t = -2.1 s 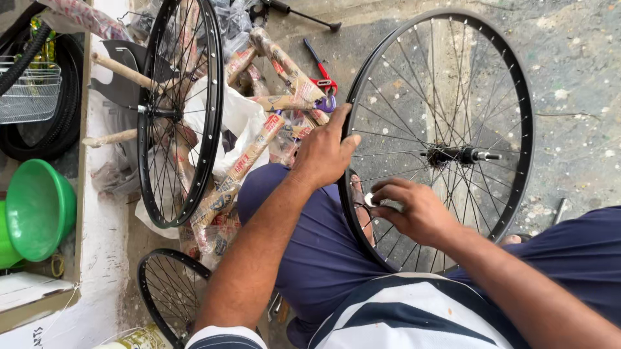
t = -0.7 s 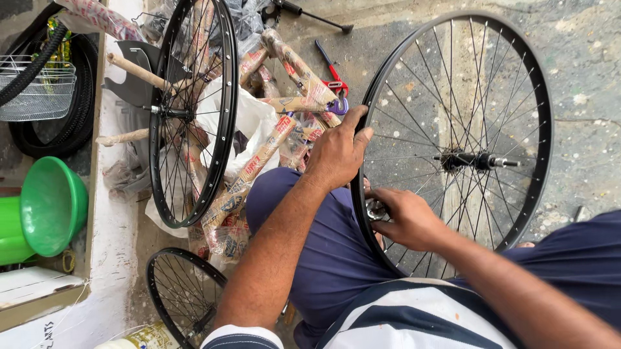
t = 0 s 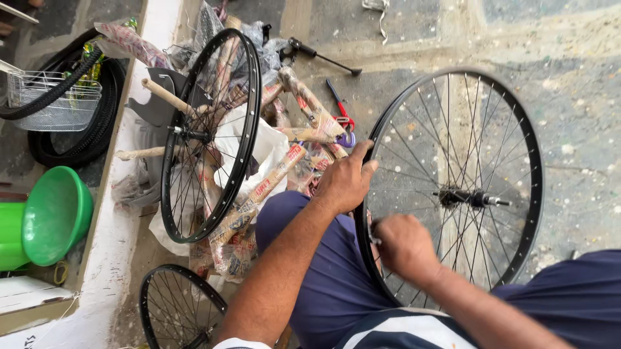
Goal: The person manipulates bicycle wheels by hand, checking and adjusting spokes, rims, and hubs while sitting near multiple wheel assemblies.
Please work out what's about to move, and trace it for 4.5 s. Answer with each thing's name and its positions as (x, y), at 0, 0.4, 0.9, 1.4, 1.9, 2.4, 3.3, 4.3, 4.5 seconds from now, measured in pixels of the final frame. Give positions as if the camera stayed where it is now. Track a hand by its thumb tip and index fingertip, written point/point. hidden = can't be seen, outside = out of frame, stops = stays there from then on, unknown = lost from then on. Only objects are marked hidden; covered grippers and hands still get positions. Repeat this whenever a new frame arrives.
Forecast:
black spoked bicycle wheel: (453, 192) (456, 194) (452, 196) (452, 193) (429, 183) (448, 189) (453, 187) stops
small round silver spoke wrench: (376, 236) (376, 237) (379, 235) (383, 215) (377, 210) (370, 213) (370, 222) stops
left hand: (375, 164)/(368, 142) (376, 165)/(368, 143) (390, 129)/(376, 107) (382, 163)/(370, 134) (378, 151)/(368, 124) (380, 155)/(371, 127) (376, 162)/(365, 134) (371, 147)/(369, 132) (370, 147)/(367, 133)
right hand: (378, 239)/(381, 225) (376, 234)/(381, 218) (372, 246)/(374, 234) (387, 229)/(388, 219) (375, 219)/(375, 194) (366, 228)/(367, 213) (375, 229)/(377, 208) (367, 230)/(373, 219) (366, 229)/(367, 209)

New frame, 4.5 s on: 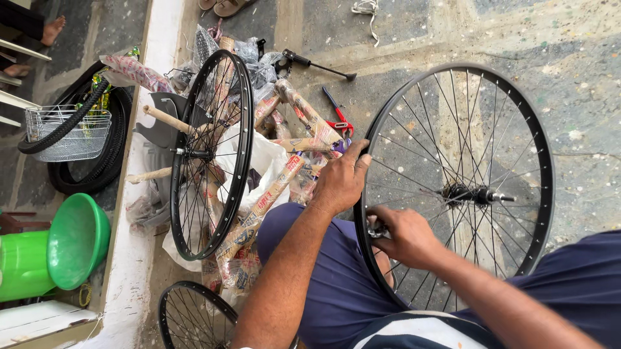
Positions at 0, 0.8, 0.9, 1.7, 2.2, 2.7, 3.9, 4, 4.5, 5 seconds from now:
left hand: (368, 157)/(365, 142) (381, 147)/(367, 129) (395, 121)/(380, 103) (374, 174)/(361, 146) (368, 162)/(361, 145) (370, 164)/(365, 147) stops
right hand: (373, 239)/(372, 218) (380, 239)/(375, 216) (379, 237)/(380, 220) (379, 236)/(379, 228) (375, 250)/(370, 229) (384, 247)/(384, 237) (377, 248)/(380, 240) (381, 249)/(387, 234) (383, 239)/(383, 226) (377, 256)/(374, 235)

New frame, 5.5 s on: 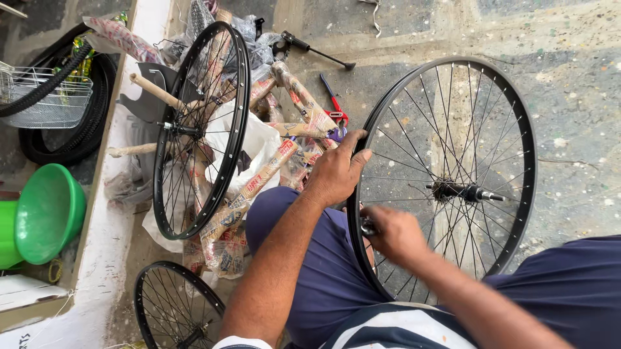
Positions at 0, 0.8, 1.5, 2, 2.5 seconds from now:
small round silver spoke wrench: (368, 227) (368, 227) (369, 225) (373, 222) (383, 207)
left hand: (368, 152)/(361, 133) (368, 153)/(362, 132) (370, 152)/(364, 131) (394, 116)/(388, 95) (380, 151)/(375, 130)
right hand: (366, 228)/(364, 209) (367, 232)/(364, 212) (368, 229)/(368, 213) (376, 231)/(376, 219) (373, 209)/(372, 200)

